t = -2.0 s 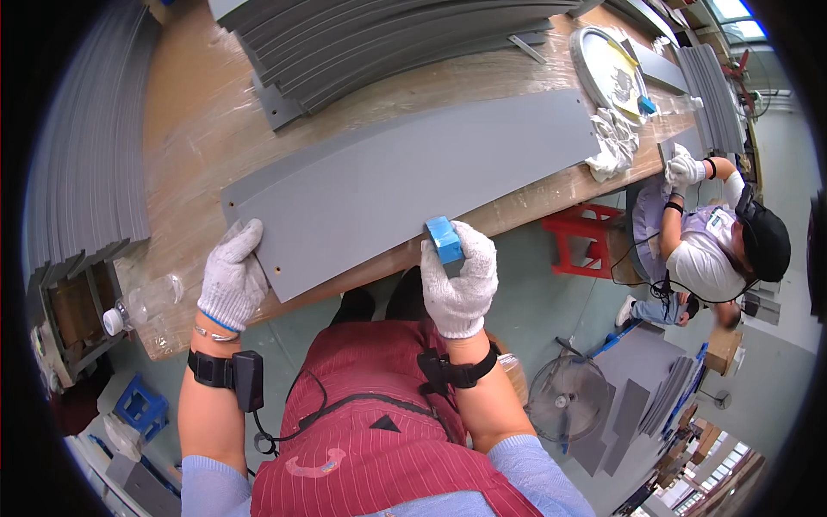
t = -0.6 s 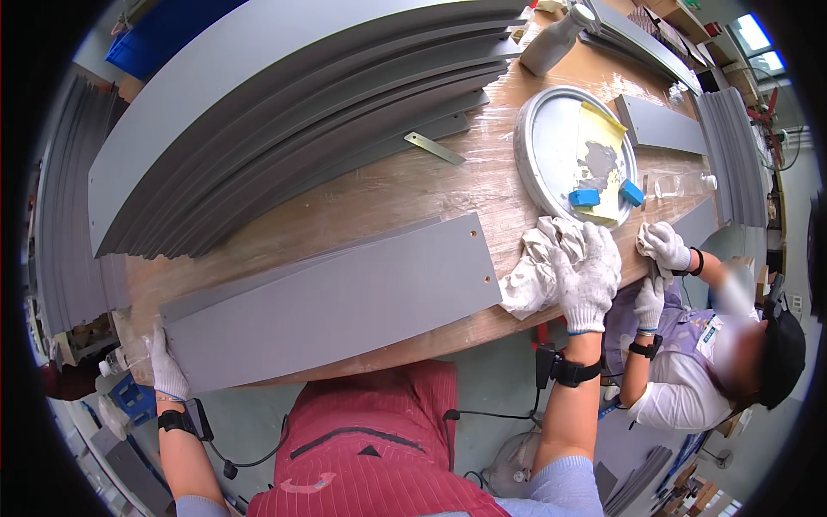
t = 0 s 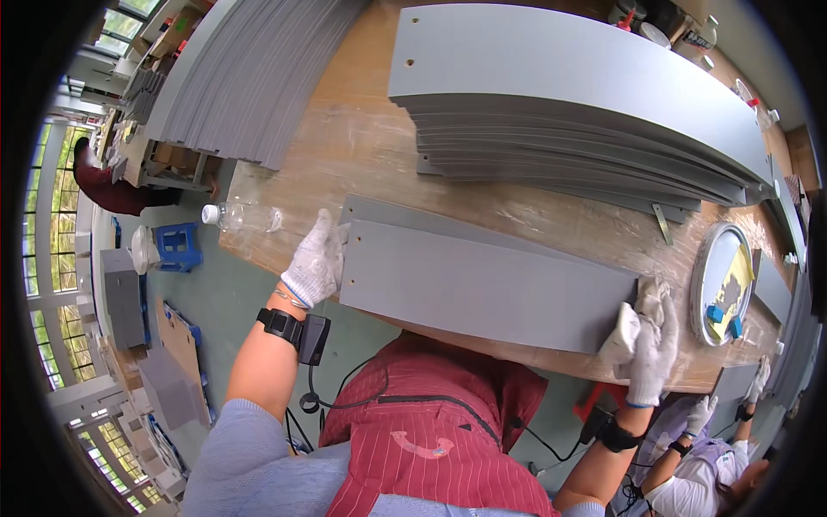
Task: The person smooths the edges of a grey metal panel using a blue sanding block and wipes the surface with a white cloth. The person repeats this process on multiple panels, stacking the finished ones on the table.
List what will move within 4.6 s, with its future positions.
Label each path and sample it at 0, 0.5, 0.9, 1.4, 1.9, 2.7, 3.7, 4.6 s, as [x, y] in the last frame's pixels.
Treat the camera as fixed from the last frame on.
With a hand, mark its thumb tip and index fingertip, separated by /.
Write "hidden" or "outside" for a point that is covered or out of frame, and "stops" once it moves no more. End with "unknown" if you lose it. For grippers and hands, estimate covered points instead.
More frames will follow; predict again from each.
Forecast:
grey metal panel: [485, 288] [482, 286] [548, 303] [520, 304] [557, 300] [504, 294] [499, 282] [514, 297]
white cloth: [633, 323] [365, 231] [465, 266] [665, 327] [658, 353] [664, 321] [421, 206] [405, 235]
left hand: [322, 207]/[370, 223] [334, 209]/[387, 219] [361, 255]/[378, 226] [349, 249]/[361, 220] [288, 198]/[320, 207] [317, 267]/[332, 236] [371, 283]/[383, 244] [360, 279]/[375, 244]
right hand: [647, 325]/[665, 300] [357, 256]/[369, 217] [476, 278]/[488, 246] [670, 323]/[689, 314] [689, 315]/[687, 303] [662, 330]/[680, 322] [397, 241]/[414, 212] [371, 276]/[379, 243]

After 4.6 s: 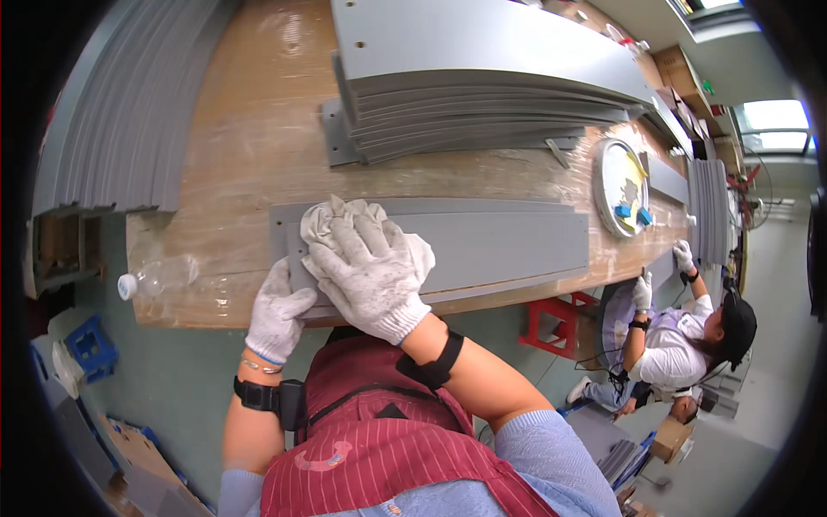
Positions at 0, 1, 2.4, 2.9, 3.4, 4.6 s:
grey metal panel: [463, 253] [459, 258] [144, 39] [131, 39] [135, 40] [113, 41]
white cloth: [346, 230] [595, 236] [595, 236] [595, 236] [595, 236] [584, 230]
left hand: [312, 294]/[309, 253] [284, 289]/[272, 258] unknown
right hand: [327, 284]/[324, 247] [588, 247]/[588, 237] [54, 193]/[68, 144] [53, 161]/[73, 130] [72, 201]/[98, 126] [582, 226]/[592, 220]

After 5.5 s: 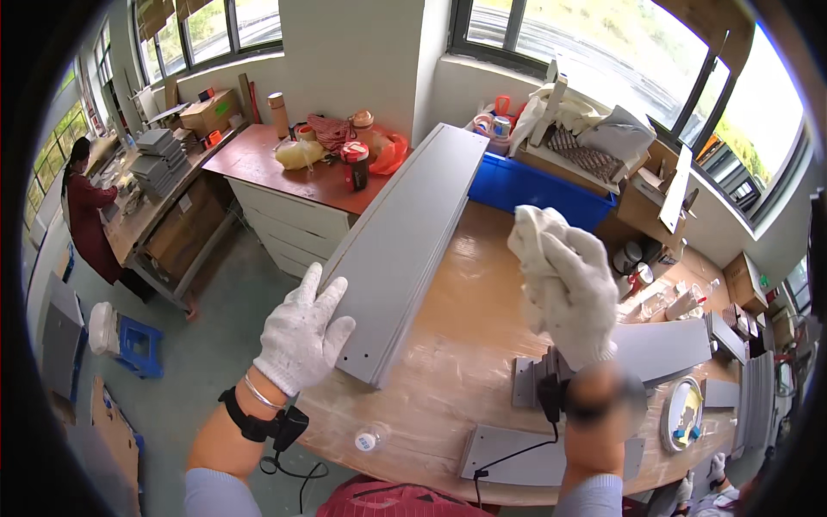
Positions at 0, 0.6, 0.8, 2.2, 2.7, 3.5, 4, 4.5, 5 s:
grey metal panel: [403, 239] [403, 227] [403, 222] [391, 235] stops
white cloth: [536, 258] [466, 150] [474, 136] [420, 451] [607, 461] [624, 421] stops
left hand: [347, 323]/[339, 281] [345, 333]/[332, 300] [340, 340]/[328, 308] [338, 303]/[337, 275] [448, 504]/[451, 496] [546, 483]/[562, 469] outside unknown
right hand: [550, 269]/[547, 242] [477, 168]/[466, 151] [484, 149]/[471, 134] [436, 478]/[418, 467] [629, 458]/[633, 443] [547, 471]/[547, 473] [525, 410]/[519, 423] [507, 415]/[502, 419] [513, 413]/[505, 415]

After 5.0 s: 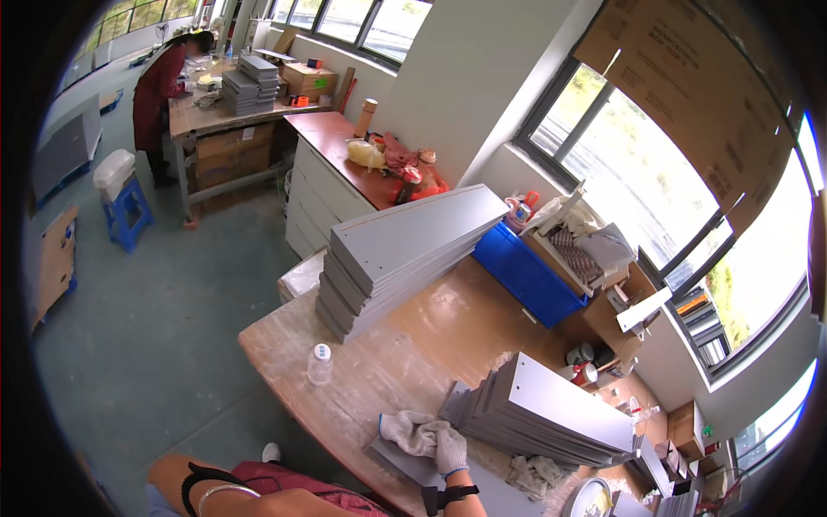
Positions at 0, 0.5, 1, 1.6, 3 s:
right hand: [440, 429]/[431, 429] [450, 423]/[440, 430] [135, 296]/[146, 294] unknown

